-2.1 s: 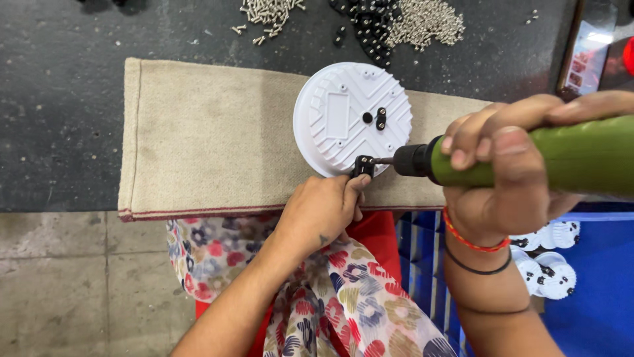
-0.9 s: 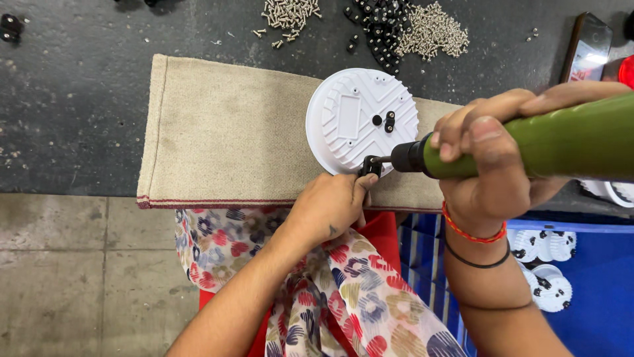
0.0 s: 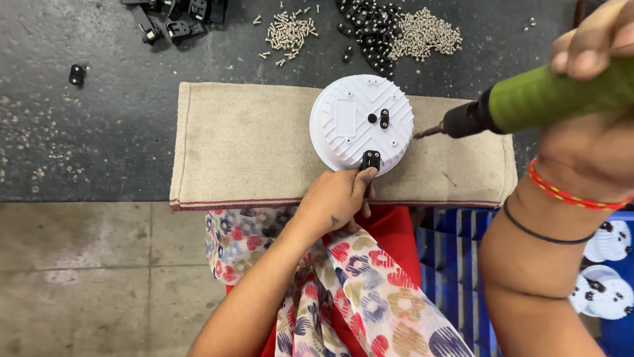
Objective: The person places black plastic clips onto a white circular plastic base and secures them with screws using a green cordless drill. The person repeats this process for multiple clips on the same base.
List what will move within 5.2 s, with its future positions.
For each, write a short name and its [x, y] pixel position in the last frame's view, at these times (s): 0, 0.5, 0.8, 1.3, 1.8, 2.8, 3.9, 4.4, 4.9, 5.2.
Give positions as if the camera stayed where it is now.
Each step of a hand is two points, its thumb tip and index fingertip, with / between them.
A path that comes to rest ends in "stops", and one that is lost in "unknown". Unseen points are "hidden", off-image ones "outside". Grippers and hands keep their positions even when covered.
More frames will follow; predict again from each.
green electric drill: [545, 97] [543, 95] [523, 102] [517, 121] [517, 121] [527, 112] [515, 120] [518, 120] [507, 124] [505, 125]
left hand: [372, 170]/[366, 200] [368, 171]/[363, 201] [367, 169]/[362, 200] [372, 167]/[367, 200] [374, 167]/[367, 199] [372, 168]/[363, 201] [373, 169]/[363, 204] [372, 169]/[365, 202] [376, 169]/[367, 197] [377, 172]/[371, 187]
right hand: [577, 63]/[616, 27] [586, 64]/[604, 38] [577, 80]/[590, 53] [558, 111]/[564, 78] [577, 112]/[566, 77] outside/[573, 68] [608, 111]/[525, 99] [627, 106]/[542, 85] [610, 113]/[529, 84] [611, 120]/[530, 84]

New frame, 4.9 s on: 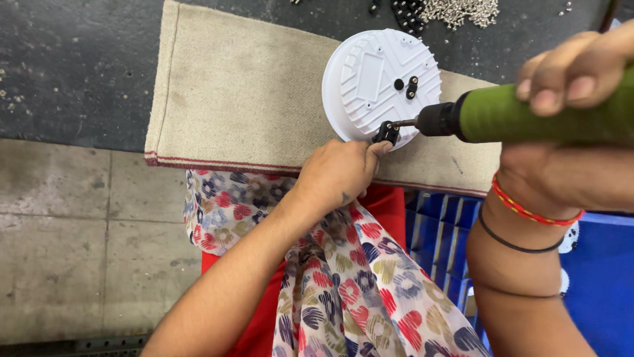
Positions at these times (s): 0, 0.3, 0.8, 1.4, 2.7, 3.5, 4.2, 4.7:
white circular plastic base: [381, 89] [381, 89] [381, 89] [381, 89] [376, 83] [365, 98] [369, 97] [371, 97]
green electric drill: [540, 113] [527, 110] [501, 112] [499, 116] hidden hidden hidden hidden
black plastic spring clip: [387, 133] [388, 134] [391, 135] [389, 133] [351, 79] [371, 38] stops
left hand: [384, 145]/[366, 174] [383, 148]/[372, 163] [386, 149]/[378, 166] [385, 146]/[369, 167] [326, 89]/[305, 51] [343, 24]/[338, 19] [336, 30]/[331, 32] [335, 29]/[330, 31]
right hand: outside/[595, 68] outside/[598, 68] outside/[590, 84] outside/[588, 54] [462, 110]/[454, 104] [380, 143]/[381, 127] [374, 142]/[381, 128] [375, 141]/[382, 128]

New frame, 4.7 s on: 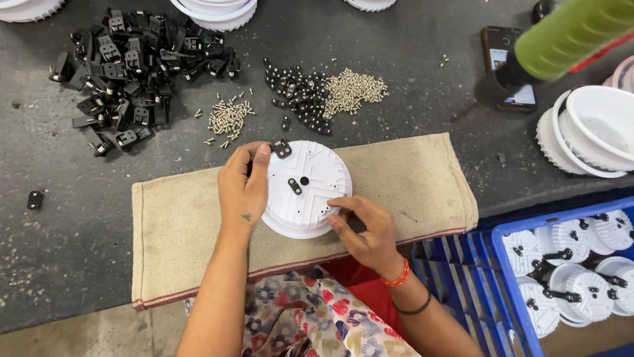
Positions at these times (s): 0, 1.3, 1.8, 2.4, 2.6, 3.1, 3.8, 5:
black plastic spring clip: [132, 137] [132, 137] [138, 138] [132, 145] [259, 218] [331, 252] [312, 268] [319, 294]
left hand: [265, 147]/[266, 148] [122, 126]/[96, 116] [153, 139]/[134, 131] [165, 143]/[139, 123] [267, 213]/[266, 195] [324, 233]/[334, 242] [325, 271]/[312, 271] [314, 306]/[321, 288]
right hand: [330, 217]/[333, 204] [344, 209]/[347, 194] [347, 206]/[350, 192] [345, 202]/[348, 190] [347, 219]/[350, 205] [345, 253]/[347, 243] [316, 296]/[323, 272] [331, 309]/[330, 296]

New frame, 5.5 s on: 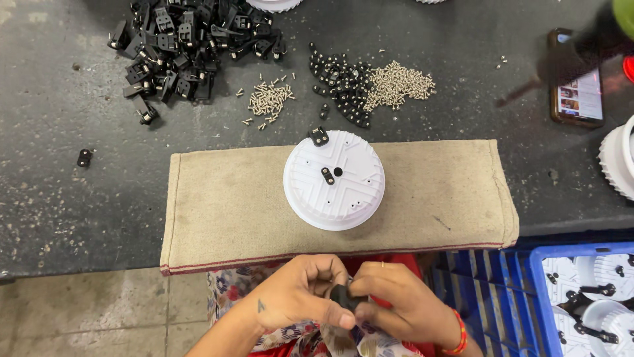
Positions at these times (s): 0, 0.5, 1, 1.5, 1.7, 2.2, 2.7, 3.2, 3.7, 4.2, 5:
white circular plastic base: [334, 179] [333, 176] [338, 186] [339, 198] [333, 183] stops
black plastic spring clip: [343, 297] [355, 208] [358, 228] [354, 240] [352, 239] [349, 224] stops
small silver screw: hidden hidden hidden hidden hidden hidden [399, 105] [344, 211] stops
left hand: [350, 317]/[344, 294] [369, 218]/[352, 198] [364, 234]/[328, 237] [354, 248]/[345, 266] [353, 247]/[353, 263] [350, 232]/[356, 258] [352, 233]/[354, 261] [355, 236]/[359, 259] [356, 235]/[357, 258] [354, 237]/[357, 260] [352, 228]/[356, 253]
right hand: [355, 316]/[355, 296] [364, 231]/[368, 219] [362, 256]/[374, 252] [355, 276]/[365, 262] [370, 284]/[384, 276] [418, 120]/[416, 113] [406, 106]/[406, 102] [366, 222]/[360, 214] [360, 220]/[359, 214] [361, 219]/[358, 213] [422, 135]/[411, 128]

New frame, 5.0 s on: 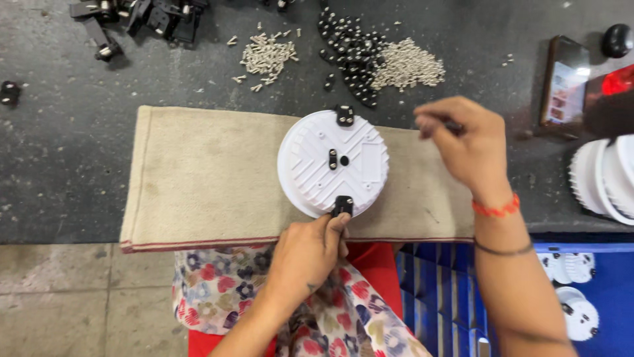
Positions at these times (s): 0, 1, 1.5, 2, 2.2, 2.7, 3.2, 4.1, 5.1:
green electric drill: [609, 117] [609, 117] [609, 117] [609, 117] [609, 117] [609, 117] [562, 150] [515, 181] [508, 173]
black plastic spring clip: [343, 206] [348, 204] [350, 203] [349, 204] [348, 205] [348, 200] [351, 198] [357, 196] [357, 195]
left hand: [343, 214]/[342, 237] [345, 214]/[345, 237] [350, 214]/[346, 235] [350, 214]/[345, 236] [349, 213]/[344, 235] [347, 210]/[346, 233] [350, 209]/[345, 237] [355, 207]/[348, 231] [355, 206]/[352, 228]
right hand: [425, 126]/[415, 116] [374, 187]/[367, 177] [357, 199]/[352, 191] [356, 201]/[352, 196] [356, 200]/[355, 194] [367, 189]/[373, 172] unknown

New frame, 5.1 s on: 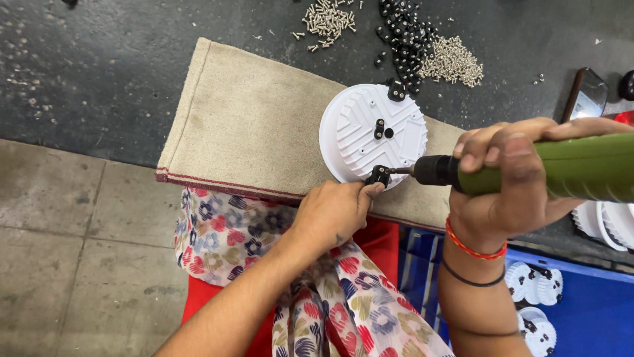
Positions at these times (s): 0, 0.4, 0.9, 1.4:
green electric drill: [545, 169] [533, 166] [534, 162] [611, 132]
left hand: [378, 186]/[367, 208] [377, 188]/[369, 202] [376, 192]/[370, 202] [366, 185]/[353, 209]
right hand: [520, 141]/[557, 134] [495, 137]/[547, 129] [492, 147]/[549, 113] outside

